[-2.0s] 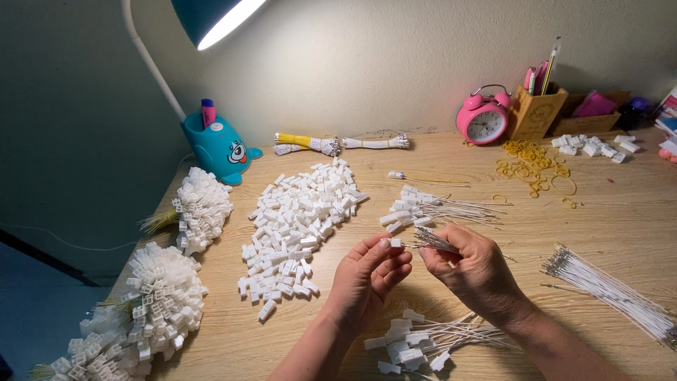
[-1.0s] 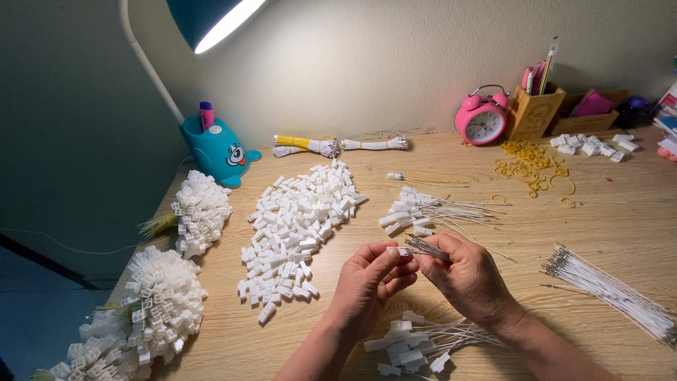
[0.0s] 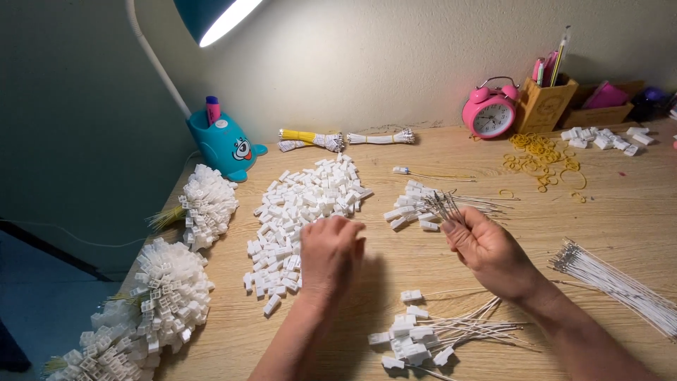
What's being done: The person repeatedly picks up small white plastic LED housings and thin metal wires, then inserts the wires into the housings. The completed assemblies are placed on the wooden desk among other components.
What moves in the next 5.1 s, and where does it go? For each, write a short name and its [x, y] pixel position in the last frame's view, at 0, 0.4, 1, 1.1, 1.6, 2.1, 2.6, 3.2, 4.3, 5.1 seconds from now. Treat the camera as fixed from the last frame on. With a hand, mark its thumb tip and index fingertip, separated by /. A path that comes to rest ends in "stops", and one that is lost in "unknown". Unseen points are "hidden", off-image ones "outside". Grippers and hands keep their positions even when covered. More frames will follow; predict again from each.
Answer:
bunch of thin white wires with metal tips: [453, 215] [440, 221] [432, 234] [433, 235] [454, 226] [444, 235] [445, 235] [441, 238] [442, 240] [435, 246]
left hand: [358, 242]/[360, 230] [333, 229]/[330, 231] [405, 234]/[408, 236] [406, 234]/[407, 240] [392, 235]/[401, 227] [389, 232]/[386, 228] [391, 233]/[390, 231] [399, 239]/[396, 238] [396, 238]/[394, 236] [403, 246]/[399, 247]
right hand: [446, 221]/[447, 240] [436, 227]/[438, 246] [428, 244]/[438, 257] [427, 244]/[440, 258] [437, 237]/[439, 245] [432, 246]/[449, 261] [434, 245]/[457, 261] [427, 249]/[455, 264] [432, 249]/[459, 264] [427, 252]/[439, 268]

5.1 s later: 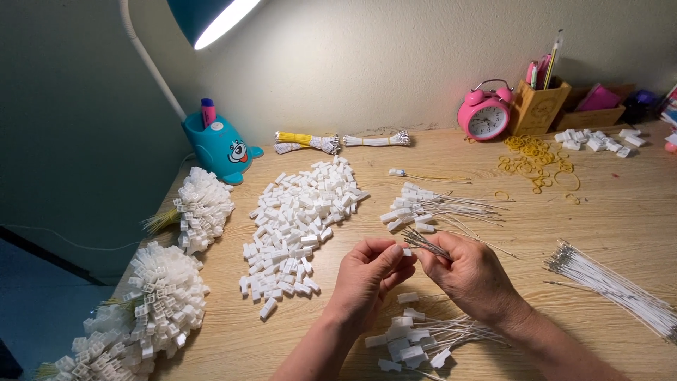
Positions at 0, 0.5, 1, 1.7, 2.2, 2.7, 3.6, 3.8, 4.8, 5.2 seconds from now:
bunch of thin white wires with metal tips: [431, 247] [422, 263] [431, 249] [429, 243] [441, 238] [439, 238] [439, 239] [439, 242] [424, 254] [427, 260]
small white plastic housing: [406, 252] [400, 273] [403, 291] [403, 291] [403, 291] [403, 291] [403, 291] [403, 291] [403, 291] hidden
small white plastic housing: hidden hidden hidden hidden hidden [388, 239] [396, 242] [398, 245] [397, 265] [403, 282]
left hand: [399, 247]/[395, 248] [325, 240]/[327, 240] [327, 241]/[327, 245] [396, 243]/[405, 237] [401, 245]/[405, 253] [386, 238]/[386, 225] [395, 245]/[387, 237] [394, 245]/[388, 239] [382, 236]/[376, 223] [328, 219]/[337, 222]
right hand: [422, 253]/[434, 269] [415, 269]/[437, 284] [424, 260]/[458, 273] [422, 259]/[438, 278] [425, 250]/[424, 259] [423, 250]/[435, 264] [427, 247]/[453, 264] [426, 249]/[452, 264] [415, 261]/[428, 279] [420, 268]/[453, 281]

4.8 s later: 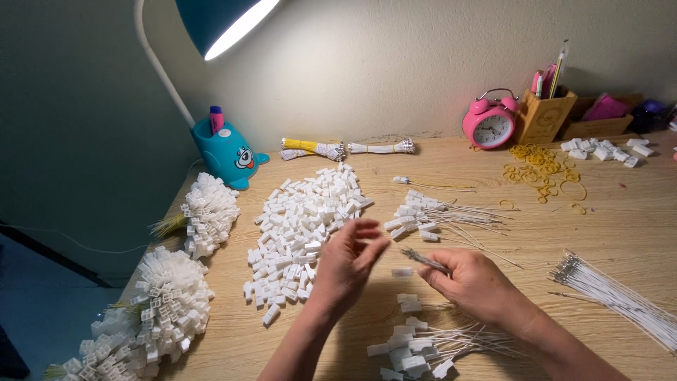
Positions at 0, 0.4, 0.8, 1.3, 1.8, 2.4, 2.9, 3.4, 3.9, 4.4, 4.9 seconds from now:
bunch of thin white wires with metal tips: [428, 261] [432, 268] [436, 241] [429, 249] [442, 243] [446, 238] [453, 237] [450, 242] [446, 245] stops
small white plastic housing: [402, 272] [407, 293] stops
small white plastic housing: hidden hidden hidden hidden hidden hidden [401, 252] [404, 255] [408, 255] [409, 258] [414, 261]
left hand: [387, 242]/[381, 229] [333, 224]/[342, 228] [337, 216]/[338, 220] [415, 251]/[416, 252] [410, 252]/[408, 258] [411, 253]/[408, 262] [403, 254]/[406, 233] [411, 265]/[409, 246] stops
right hand: [419, 269]/[433, 287] [424, 276]/[458, 289] [435, 256]/[425, 270] [422, 262]/[428, 283] [426, 253]/[431, 264] [430, 250]/[428, 253] [435, 250]/[442, 263] [434, 256]/[447, 270] [436, 257]/[462, 272] stops

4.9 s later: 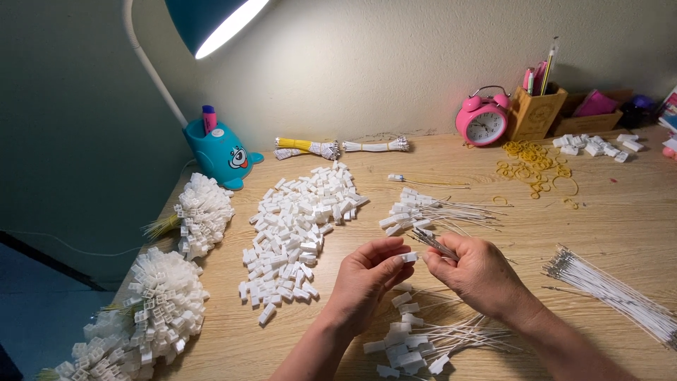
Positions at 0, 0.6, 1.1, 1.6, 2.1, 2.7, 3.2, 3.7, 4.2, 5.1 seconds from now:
bunch of thin white wires with metal tips: [437, 244] [427, 256] [430, 247] [425, 239] [427, 242] [438, 238] [438, 239] [445, 236] [442, 240] [429, 248]
small white plastic housing: [408, 257] [403, 268] [402, 285] [402, 285] [402, 285] [402, 285] [402, 285] [402, 285] [402, 285] hidden
small white plastic housing: hidden hidden hidden hidden hidden hidden [388, 244] [395, 244] [398, 248] [407, 256]
left hand: [402, 259]/[402, 244] [369, 241]/[375, 232] [323, 241]/[328, 239] [379, 246]/[397, 236] [402, 246]/[404, 247] [402, 250]/[406, 246] [384, 241]/[387, 231] [385, 238]/[392, 246] [389, 241]/[389, 245] [398, 250]/[398, 257]
right hand: [427, 255]/[457, 269] [418, 265]/[437, 280] [422, 258]/[430, 280] [422, 254]/[417, 270] [419, 253]/[438, 274] [424, 249]/[431, 263] [426, 250]/[448, 267] [431, 247]/[456, 263] [428, 250]/[461, 266] [420, 256]/[447, 274]

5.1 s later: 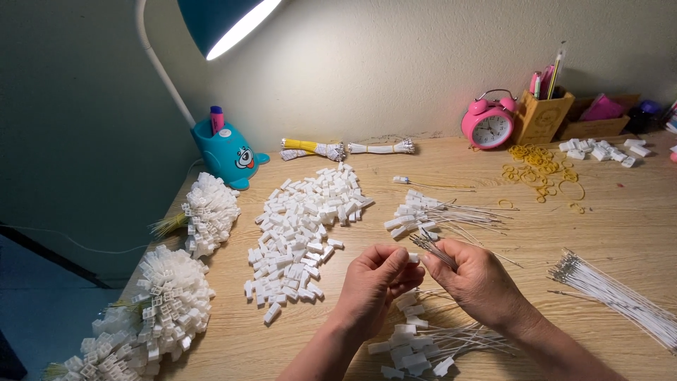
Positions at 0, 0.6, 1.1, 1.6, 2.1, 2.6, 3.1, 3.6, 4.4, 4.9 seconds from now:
bunch of thin white wires with metal tips: [435, 250] [432, 252] [433, 247] [441, 240] [458, 235] [462, 236] [460, 237] [446, 247] [452, 225] [444, 233]
small white plastic housing: [413, 257] [399, 287] [399, 287] [399, 287] hidden hidden hidden hidden hidden hidden
small white plastic housing: hidden hidden hidden hidden [403, 248] [408, 251] [408, 250] [413, 257] [401, 285] [401, 285]
left hand: [404, 251]/[403, 258] [328, 249]/[333, 252] [410, 247]/[419, 246] [408, 248]/[412, 253] [403, 251]/[407, 240] [406, 257]/[409, 244] [397, 248]/[407, 244] [402, 249]/[412, 250] [401, 272]/[402, 271] [333, 256]/[331, 255]
right hand: [425, 258]/[452, 276] [428, 264]/[453, 283] [427, 263]/[419, 279] [431, 250]/[430, 271] [438, 249]/[447, 263] [443, 252]/[450, 262] [445, 251]/[454, 264] [433, 258]/[469, 272] [447, 239]/[435, 245] [439, 240]/[442, 255]

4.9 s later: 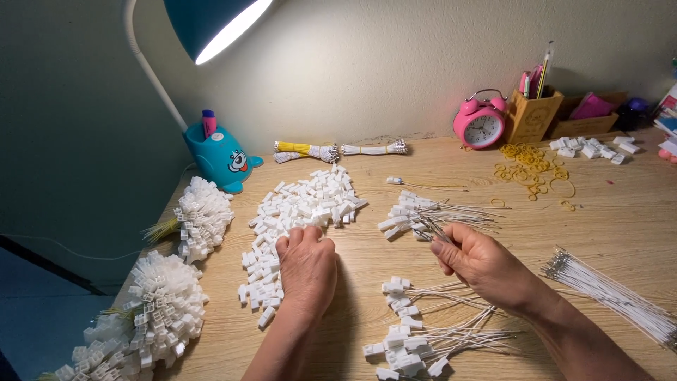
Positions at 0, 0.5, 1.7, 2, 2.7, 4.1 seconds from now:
bunch of thin white wires with metal tips: [439, 233] [432, 250] [438, 245] [439, 244] [435, 248] [577, 232]
left hand: [329, 258]/[327, 256] [403, 251]/[406, 255] [391, 242]/[393, 253] [384, 238]/[393, 255] [386, 239]/[394, 256] [414, 281]/[412, 285]
right hand: [433, 239]/[437, 254] [422, 260]/[431, 274] [433, 259]/[446, 268] [436, 255]/[462, 269] [433, 260]/[452, 269] [575, 243]/[592, 266]

